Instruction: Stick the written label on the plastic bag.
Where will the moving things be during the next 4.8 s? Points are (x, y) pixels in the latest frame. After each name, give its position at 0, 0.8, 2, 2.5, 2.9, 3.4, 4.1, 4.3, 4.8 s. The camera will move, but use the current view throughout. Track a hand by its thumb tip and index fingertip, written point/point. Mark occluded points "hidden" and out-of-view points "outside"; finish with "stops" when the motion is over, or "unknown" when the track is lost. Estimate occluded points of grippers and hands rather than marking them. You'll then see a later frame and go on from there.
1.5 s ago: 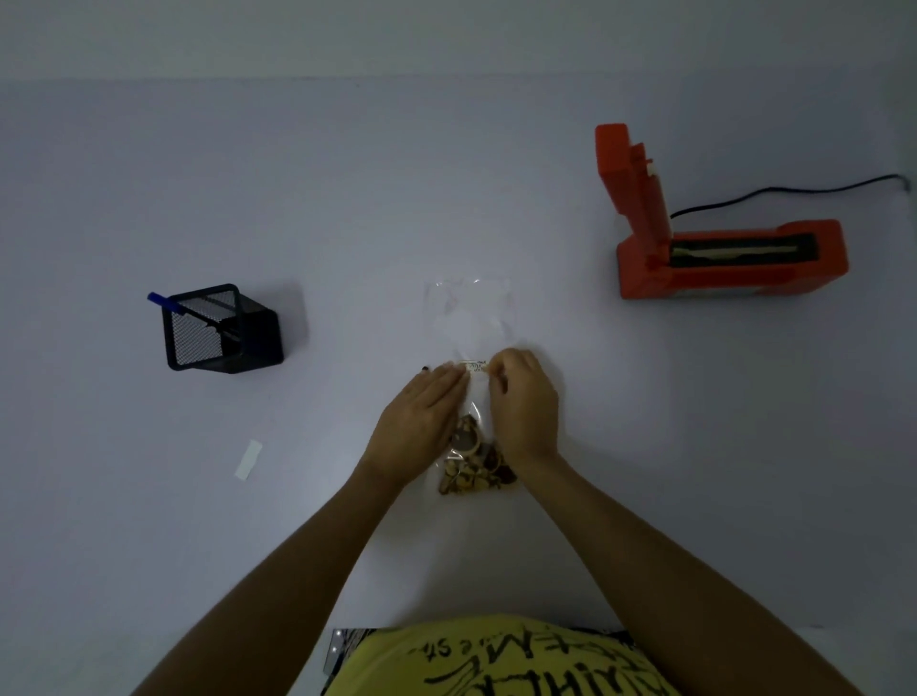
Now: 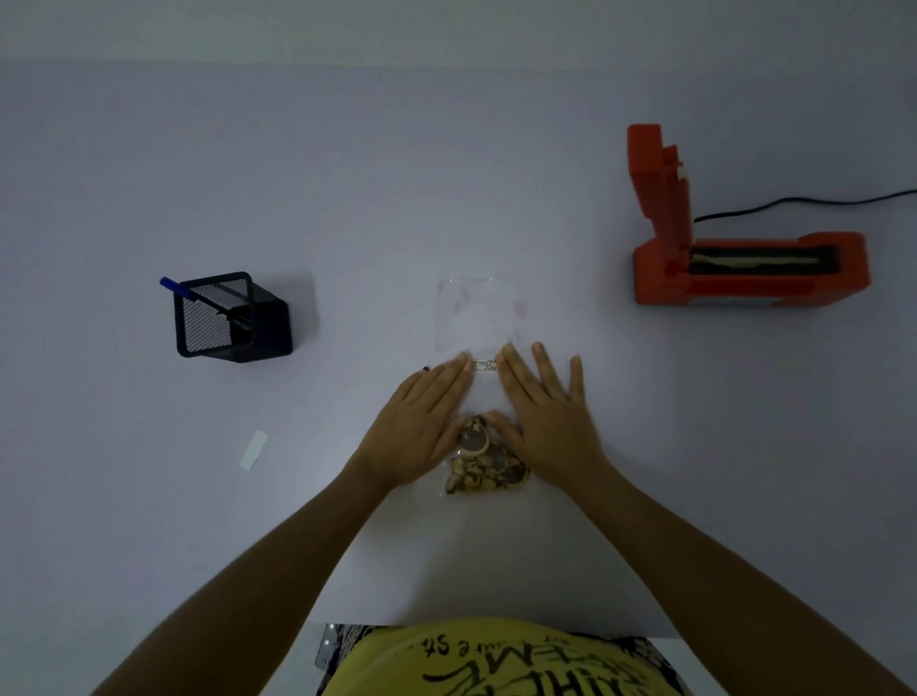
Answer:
clear plastic bag of dried slices: (483, 402) (483, 402) (480, 402) (472, 350) (461, 278) (448, 244) stops
small white handwritten label: (484, 364) (482, 365) (480, 363) (478, 318) (458, 240) (446, 206) (457, 204) stops
red heat sealer: (736, 267) (736, 267) (736, 267) (736, 267) (736, 267) (736, 267) (736, 267) (736, 263) (728, 202)
left hand: (466, 410)/(465, 364) (470, 405)/(458, 354) (445, 402)/(444, 414) (430, 369)/(437, 375) (415, 304)/(419, 298) (407, 255)/(403, 259) (663, 291)/(635, 231) (694, 285)/(669, 244) (679, 223)/(653, 189)
right hand: (492, 411)/(507, 358) (492, 412)/(505, 360) (512, 422)/(531, 413) (489, 384)/(485, 382) (476, 305)/(478, 302) (467, 250)/(491, 252) (843, 298)/outside (825, 292)/(843, 266) (811, 233)/(824, 210)

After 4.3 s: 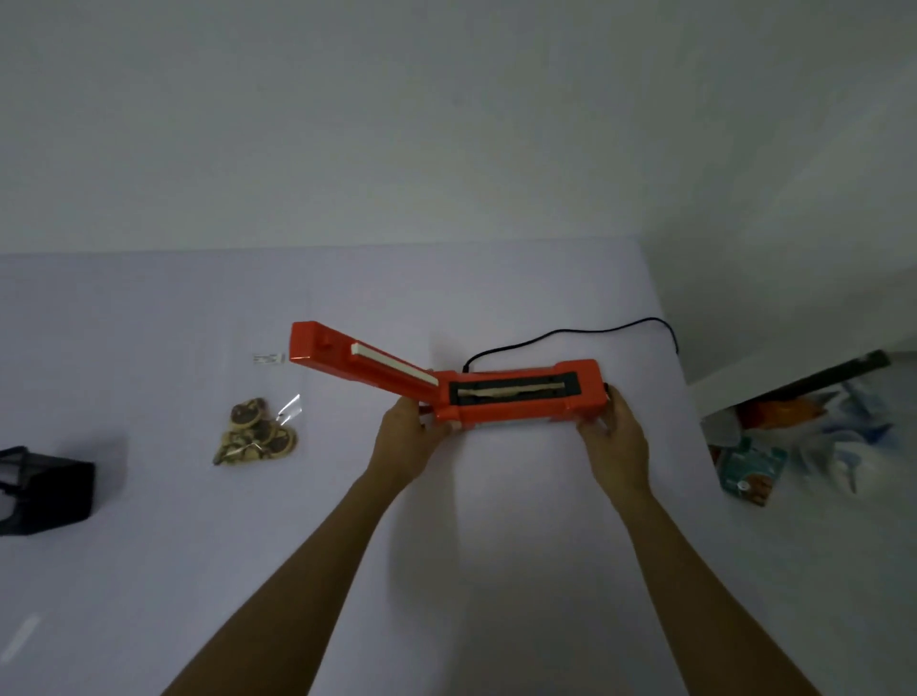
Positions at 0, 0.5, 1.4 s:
red heat sealer: (499, 393) (491, 343) (490, 329)
left hand: (460, 417)/(442, 382) (448, 363)/(431, 336) (428, 371)/(392, 334)
right hand: (576, 411)/(590, 387) (563, 361)/(572, 342) (552, 374)/(588, 332)

